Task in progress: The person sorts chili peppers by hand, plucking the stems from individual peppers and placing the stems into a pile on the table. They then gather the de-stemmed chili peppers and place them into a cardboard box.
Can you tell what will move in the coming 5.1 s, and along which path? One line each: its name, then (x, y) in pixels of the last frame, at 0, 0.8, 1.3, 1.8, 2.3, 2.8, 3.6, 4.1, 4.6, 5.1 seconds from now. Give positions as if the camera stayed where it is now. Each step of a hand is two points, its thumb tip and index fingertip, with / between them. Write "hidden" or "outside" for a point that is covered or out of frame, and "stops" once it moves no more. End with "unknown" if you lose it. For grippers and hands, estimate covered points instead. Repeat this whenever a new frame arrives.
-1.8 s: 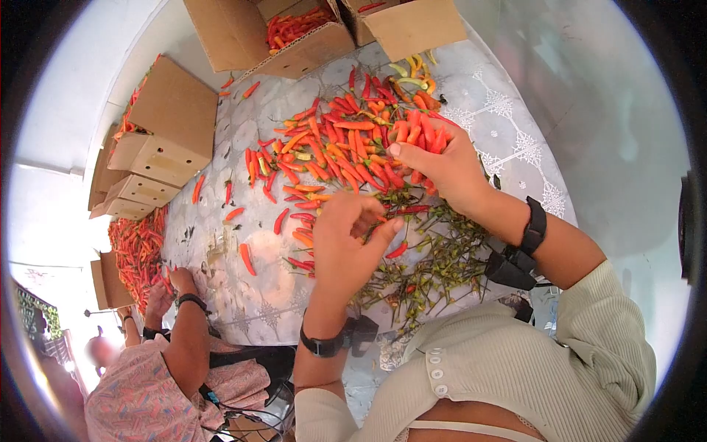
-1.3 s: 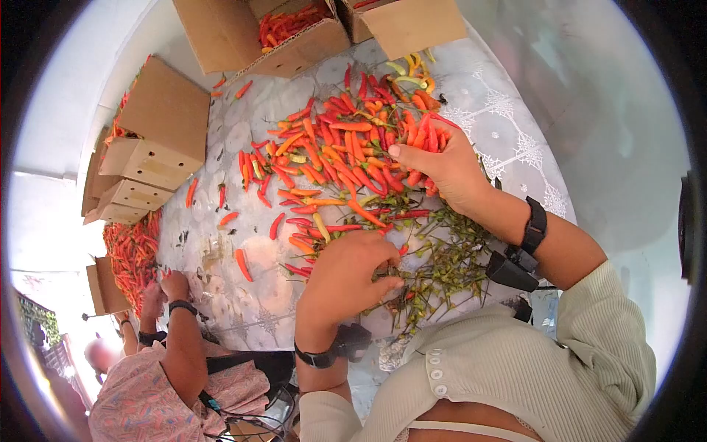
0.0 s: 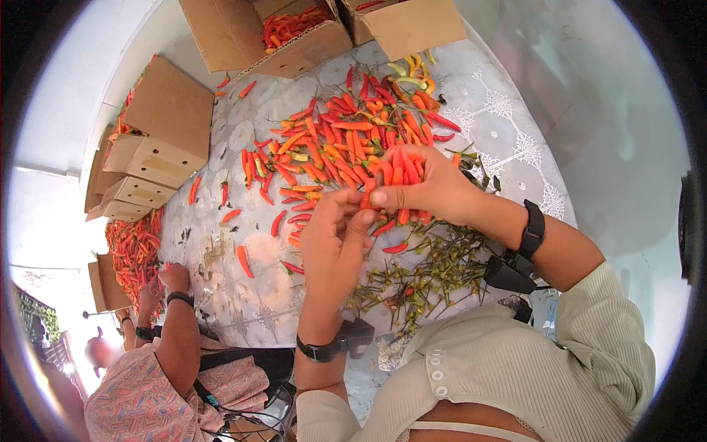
bunch of red and orange chili peppers: (403, 177) (399, 183) (406, 186) (420, 152) (418, 153) (418, 156) (401, 190) (406, 174) (408, 173) (407, 181)
small orange-red chili pepper: (368, 196) (384, 193) (391, 190) hidden hidden hidden hidden hidden hidden hidden
pale yellow chili pepper: hidden hidden hidden hidden hidden hidden (349, 207) (347, 187) (383, 184) (385, 181)
left hand: (367, 208)/(356, 197) (382, 218)/(374, 221) (387, 227)/(379, 228) (391, 230)/(382, 226) (320, 217)/(298, 213) (329, 216)/(319, 212) (357, 203)/(350, 199) (367, 203)/(363, 200) (383, 214)/(374, 207) (394, 222)/(384, 222)
right hand: (374, 195)/(383, 182) (372, 212)/(378, 200) (381, 207)/(382, 207) (393, 154)/(395, 155) (393, 155)/(398, 154) (392, 158)/(398, 156) (377, 225)/(384, 208) (377, 197)/(382, 185) (376, 195)/(382, 181) (376, 201)/(384, 203)

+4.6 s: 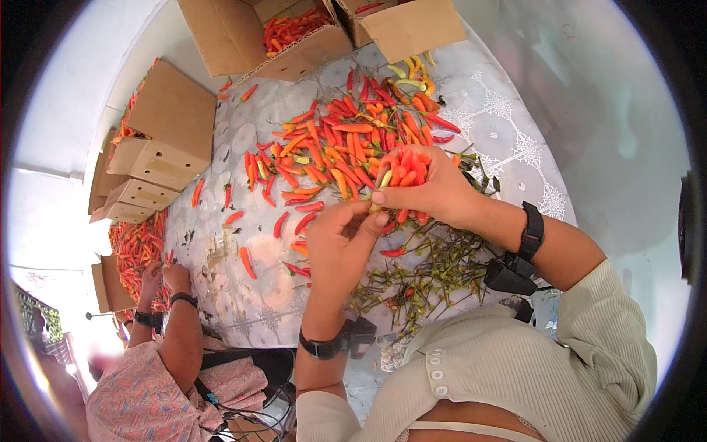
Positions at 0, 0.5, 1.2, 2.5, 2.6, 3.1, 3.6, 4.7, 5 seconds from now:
bunch of red and orange chili peppers: (407, 175) (405, 183) (497, 85) (621, 189) (630, 165) (420, 160) (418, 165) stops
pale yellow chili pepper: (382, 186) (384, 183) (477, 65) hidden hidden hidden hidden hidden hidden
left hand: (383, 215)/(374, 208) (393, 223)/(383, 223) (398, 225)/(385, 220) (390, 228)/(379, 222) (388, 230)/(376, 227) (325, 208)/(306, 199) (350, 237)/(351, 213) (351, 215)/(335, 210) (363, 228)/(340, 217)
right hand: (375, 197)/(381, 183) (375, 203)/(384, 204) (459, 85)/(462, 89) (610, 178)/(613, 183) (618, 149)/(620, 157) (386, 176)/(398, 170) (390, 180)/(400, 174) (388, 184)/(395, 173) (388, 186)/(396, 175)

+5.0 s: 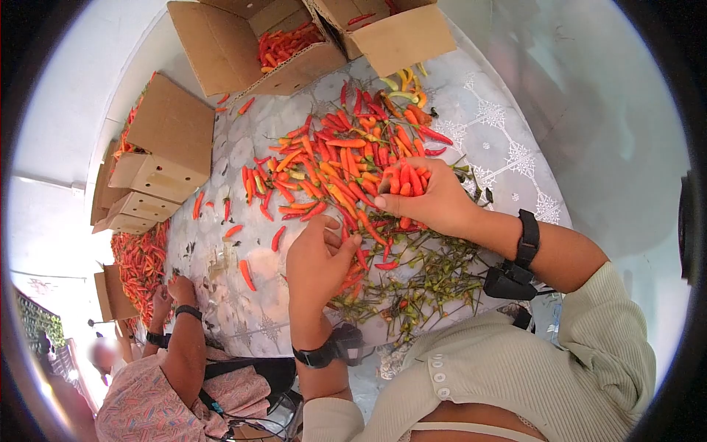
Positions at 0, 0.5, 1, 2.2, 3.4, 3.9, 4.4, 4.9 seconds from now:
bunch of red and orange chili peppers: (408, 185) (406, 187) (403, 196) (404, 211) (406, 196) stops
orange-red chili pepper: hidden (324, 200) (383, 202) (385, 212) (387, 196) hidden hidden hidden
red chili pepper: hidden hidden hidden hidden hidden (354, 214) (367, 212) (374, 214)
left hand: (357, 242)/(335, 232) (327, 216)/(316, 212) (375, 231)/(368, 226) (395, 250)/(380, 251) (327, 231)/(323, 217) (341, 217)/(323, 219) (365, 229)/(346, 227) (368, 238)/(359, 224)
right hand: (379, 203)/(386, 191) (377, 207)/(384, 196) (376, 218)/(381, 207) (377, 219)/(381, 227) (378, 207)/(385, 209) (375, 220)/(385, 216) (377, 205)/(382, 199) (382, 215)/(377, 205)

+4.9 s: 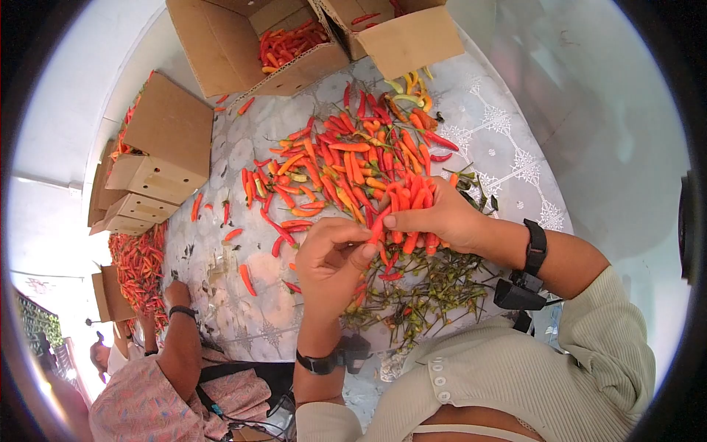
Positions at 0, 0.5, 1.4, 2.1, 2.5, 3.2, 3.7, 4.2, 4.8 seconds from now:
yellow-orange chili pepper: (346, 199) (346, 199) (346, 199) (346, 204) (349, 195) (381, 217) (368, 220) (394, 201) (396, 207)
left hand: (374, 247)/(365, 233) (371, 240)/(364, 224) (362, 228)/(353, 218) (358, 220)/(341, 218) (354, 219)/(343, 213) (344, 227)/(337, 216) (338, 223)/(334, 217) (381, 233)/(372, 229) (387, 244)/(377, 243)

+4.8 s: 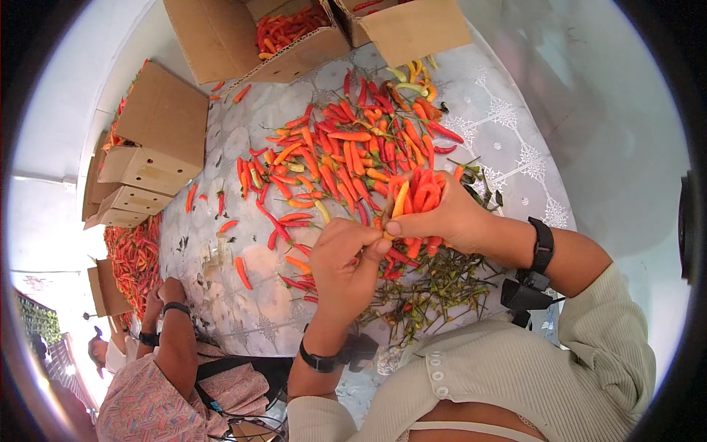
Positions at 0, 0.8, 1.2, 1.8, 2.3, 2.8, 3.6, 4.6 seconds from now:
bunch of red and orange chili peppers: (419, 203) (432, 177) (431, 184) (425, 189) (421, 192) (422, 196) (424, 191) (432, 174)
yellow-orange chili pepper: (400, 201) (416, 160) (412, 169) (406, 179) (403, 182) (404, 181) (411, 173) (421, 150)
curved orange-red chili pepper: hidden hidden hidden (385, 196) (392, 198) (392, 206) (396, 202) (403, 179)
left hand: (390, 239)/(378, 239) (353, 219)/(352, 203) (369, 207)/(370, 187) (375, 211)/(364, 209) (392, 222)/(384, 223) (396, 229)/(378, 231) (394, 233)/(381, 235) (384, 231)/(368, 239)
right hand: (391, 231)/(391, 213) (407, 173)/(405, 176) (401, 184)/(402, 181) (394, 204)/(395, 191) (390, 205)/(396, 194) (393, 210)/(393, 200) (402, 187)/(396, 198) (408, 163)/(403, 173)

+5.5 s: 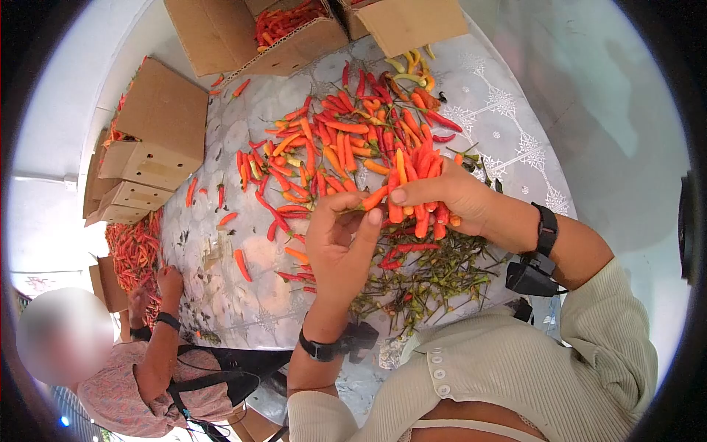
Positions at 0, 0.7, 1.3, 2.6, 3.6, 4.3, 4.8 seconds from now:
bunch of red and orange chili peppers: (422, 186) (418, 188) (422, 204) (424, 205) (368, 191) (353, 192) (339, 196)
yellow-orange chili pepper: (401, 170) (401, 176) (403, 190) (410, 180) (369, 206) (353, 218) (347, 221)
curved orange-red chili pepper: (394, 203) (395, 209) (405, 228) (403, 220) hidden hidden hidden
slender orange chili pepper: (374, 198) (386, 181) (389, 215) (389, 211) hidden hidden hidden
left hand: (375, 213)/(358, 196) (378, 215)/(375, 208) (384, 227)/(376, 228) (379, 239)/(376, 241) (325, 172)/(350, 150) (311, 182)/(340, 146) (305, 182)/(332, 154)
right hand: (393, 190)/(385, 185) (394, 208)/(385, 186) (399, 214)/(389, 215) (406, 213)/(390, 199) (348, 156)/(358, 180) (363, 143)/(336, 127) (308, 144)/(305, 146)

